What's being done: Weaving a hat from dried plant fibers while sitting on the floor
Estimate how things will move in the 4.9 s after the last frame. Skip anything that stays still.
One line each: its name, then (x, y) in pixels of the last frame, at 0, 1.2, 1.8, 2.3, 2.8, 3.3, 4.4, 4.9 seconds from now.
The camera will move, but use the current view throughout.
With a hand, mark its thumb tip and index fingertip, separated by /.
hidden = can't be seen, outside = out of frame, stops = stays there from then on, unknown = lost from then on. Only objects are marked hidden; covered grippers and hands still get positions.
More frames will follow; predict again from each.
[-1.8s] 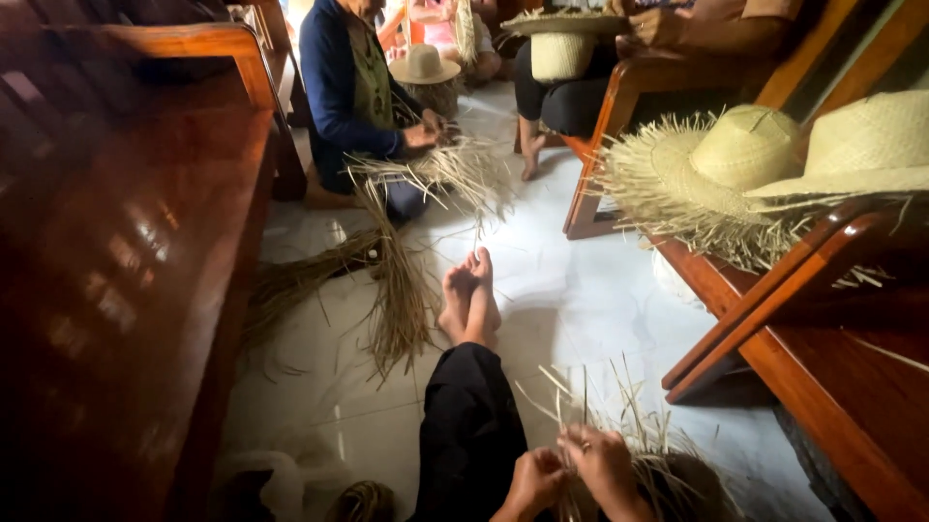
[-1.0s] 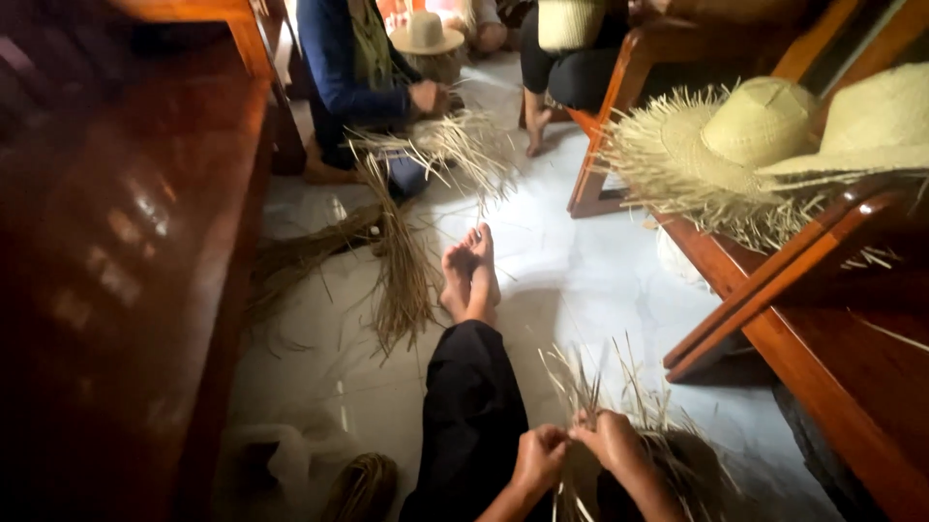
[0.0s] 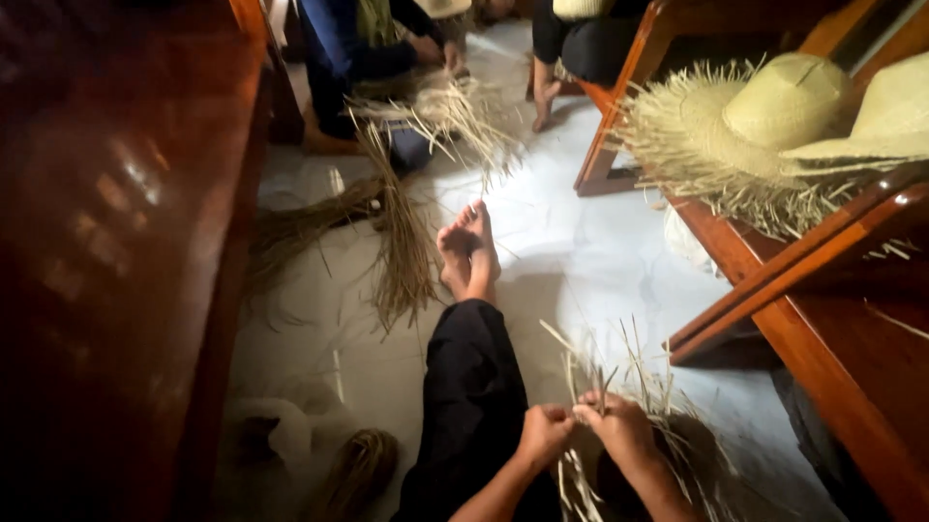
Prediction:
left hand: (574, 417)/(569, 433) (580, 385)/(584, 380) (588, 394)/(589, 389) (595, 394)/(589, 390) (593, 396)/(591, 394) (591, 395)/(591, 395) (601, 395)/(599, 390) (608, 400)/(598, 390)
right hand: (579, 413)/(584, 403) (594, 384)/(597, 381) (603, 398)/(603, 399) (602, 384)/(609, 382) (605, 386)/(610, 384) (611, 397)/(612, 396) (611, 429)/(610, 436) (604, 434)/(609, 442)

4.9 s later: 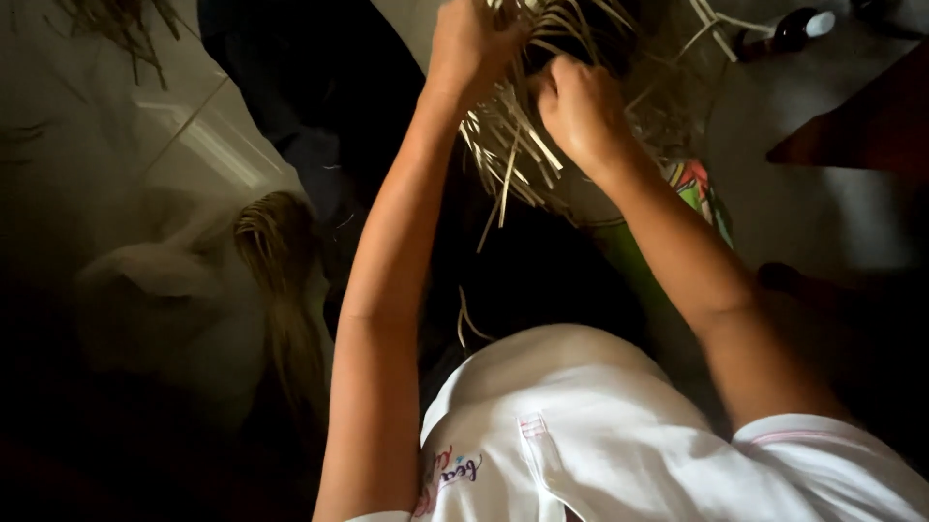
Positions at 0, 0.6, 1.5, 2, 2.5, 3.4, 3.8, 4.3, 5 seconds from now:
partly woven straw hat: (544, 51) (547, 61) (543, 63) (538, 59) (541, 45) (536, 39) (540, 28) (542, 9) (542, 9)
single pale straw strand: hidden hidden hidden hidden hidden hidden hidden (499, 105) (528, 213)
left hand: (524, 23)/(506, 15) (522, 35)/(509, 26) (515, 39)/(501, 15) (514, 39)/(501, 20) (506, 33)/(494, 16) (434, 87)/(424, 60) (433, 78)/(421, 69) (409, 116)/(398, 115) (395, 255)/(386, 217)
right hand: (542, 80)/(554, 86) (573, 86)/(567, 77) (655, 195)/(651, 193) (644, 187)/(642, 188) (653, 56)/(645, 67) (458, 46)/(456, 36) (447, 49)/(444, 44) (562, 90)/(566, 90) outside

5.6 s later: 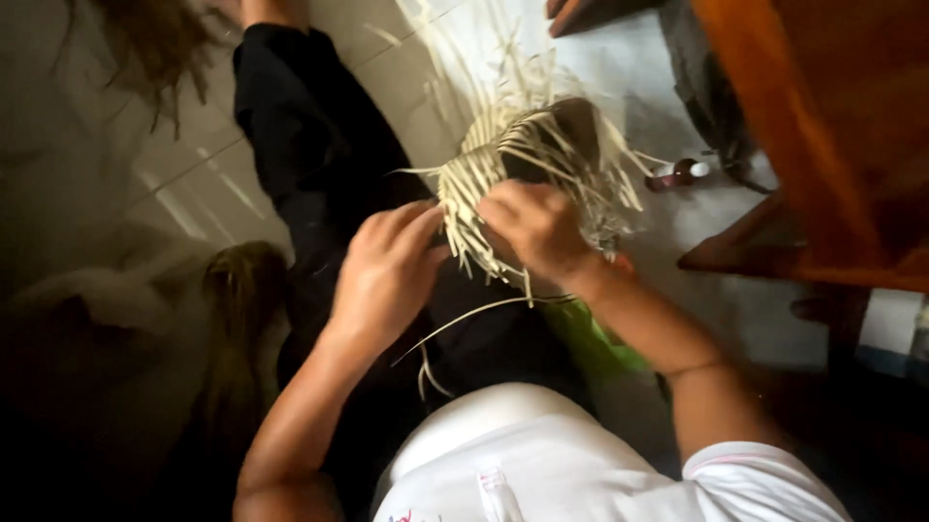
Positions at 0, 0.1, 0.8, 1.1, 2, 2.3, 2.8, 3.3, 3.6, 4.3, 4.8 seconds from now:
partly woven straw hat: (501, 160) (501, 160) (501, 160) (501, 160) (494, 174) (485, 173) (484, 179) (491, 181) (496, 174) (497, 177) (492, 164)
single pale straw strand: (459, 207) (445, 208) (452, 214) (443, 205) (419, 190) hidden hidden hidden hidden hidden hidden
left hand: (447, 246)/(444, 210) (450, 234)/(447, 202) (391, 266)/(393, 268) (408, 242)/(408, 243) (354, 186)/(356, 184) (392, 213)/(398, 205) (434, 180)/(431, 167) (434, 180)/(431, 177) (429, 183)/(429, 181) (431, 182)/(431, 185) (434, 177)/(434, 184)
right hand: (493, 200)/(493, 199) (456, 215)/(454, 206) (614, 89)/(608, 98) (565, 126)/(549, 135) (479, 175)/(474, 179) (476, 176)/(476, 179) (475, 167)/(474, 172) (488, 159)/(489, 164) (575, 131)/(573, 139) (437, 165)/(453, 169) (434, 169)/(443, 156)

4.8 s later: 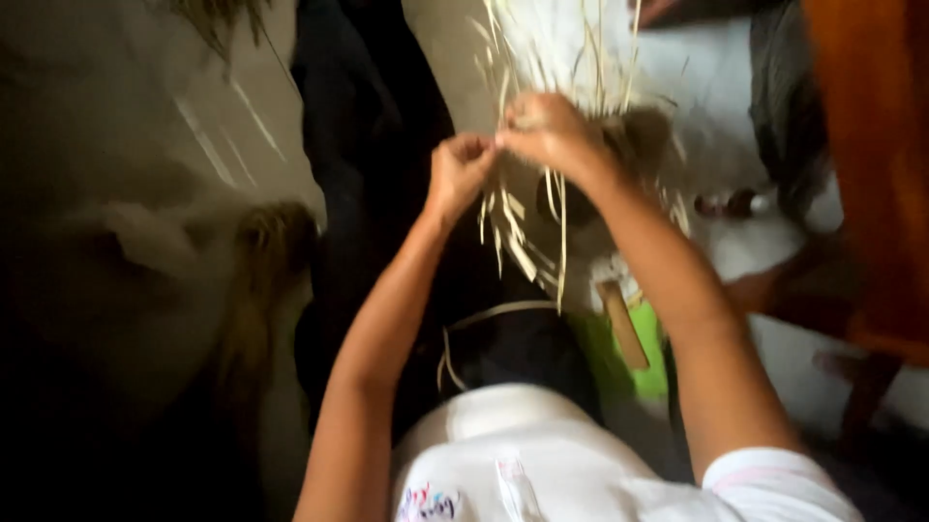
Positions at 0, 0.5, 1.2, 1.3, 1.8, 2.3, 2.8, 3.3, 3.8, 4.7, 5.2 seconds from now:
left hand: (497, 150)/(495, 157) (495, 150)/(501, 149) (497, 154)/(498, 155) (496, 154)/(501, 154) (501, 152)/(499, 149) (501, 148)/(502, 154) (501, 153)/(505, 151) (513, 153)/(515, 146) (513, 150)/(515, 146) (524, 156)/(516, 154) (526, 150)/(523, 150)
right hand: (499, 142)/(510, 129) (505, 153)/(499, 155) (514, 143)/(514, 137) (512, 148)/(511, 146) (503, 130)/(505, 146) (515, 150)/(510, 158) (519, 141)/(525, 137) (531, 117)/(527, 123) (525, 132)/(525, 147) (546, 118)/(545, 122) (550, 174)/(554, 189)

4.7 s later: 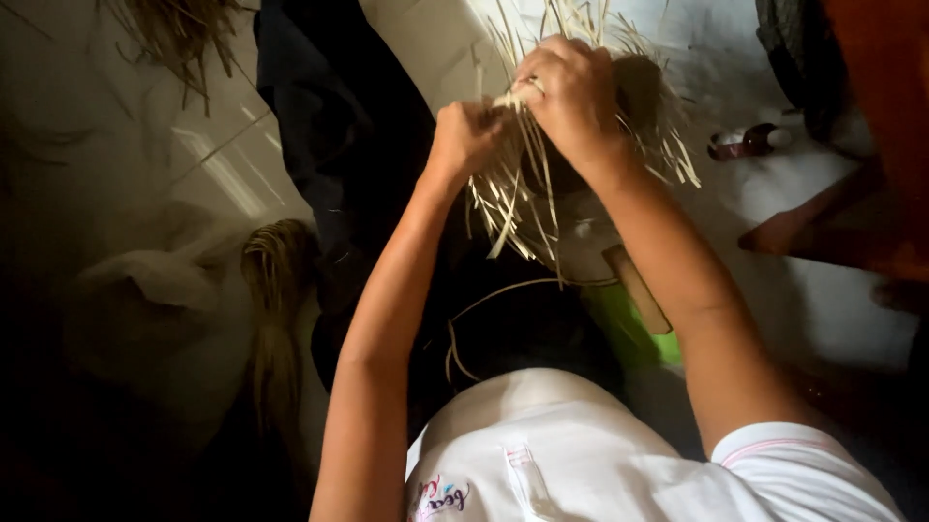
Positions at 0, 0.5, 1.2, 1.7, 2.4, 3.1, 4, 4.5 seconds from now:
partly woven straw hat: (559, 101) (555, 118) (569, 124) (553, 116) (507, 128) stops
single pale straw strand: (515, 286) (515, 286) (515, 286) (515, 286) (515, 286) (479, 278) stops
left hand: (507, 125)/(499, 124) (508, 118)/(504, 118) (518, 117)/(509, 123) (513, 121)/(508, 126) (415, 218)/(409, 205) (228, 232)/(205, 220) (361, 232)/(353, 224) (359, 229)/(360, 227)
right hand: (523, 80)/(523, 84) (540, 139)/(545, 155) (618, 240)/(609, 239) (617, 174)/(612, 189) (408, 209)/(412, 204) (465, 282)/(452, 276) stops

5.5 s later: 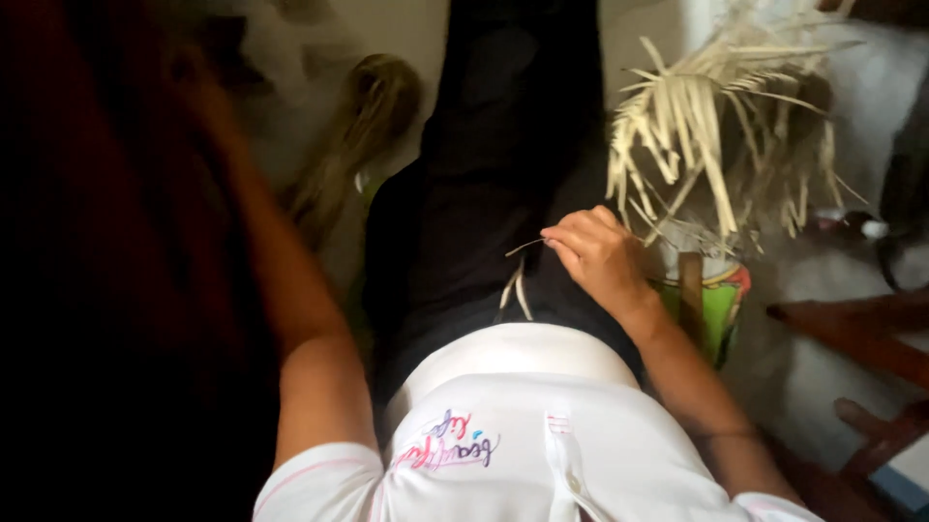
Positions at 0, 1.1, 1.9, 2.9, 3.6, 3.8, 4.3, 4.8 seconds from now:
partly woven straw hat: (697, 109) (713, 122) (717, 133) (714, 126) (715, 138) (715, 140) (701, 140) (708, 159)
single pale straw strand: (536, 242) (676, 118) (660, 101) hidden hidden hidden hidden hidden
left hand: (208, 71)/(196, 58) (633, 104)/(637, 97) (593, 51)/(597, 37) (677, 94)/(664, 96) (664, 87)/(660, 90) (665, 91)/(661, 94) (657, 89)/(655, 94) (676, 89)/(674, 92)
right hand: (553, 238)/(547, 236) (715, 125)/(710, 119) (692, 111)/(694, 114) (891, 122)/(915, 127) (682, 128)/(691, 108) (671, 84)/(686, 78) (673, 76)/(699, 93) (694, 99)/(680, 110)

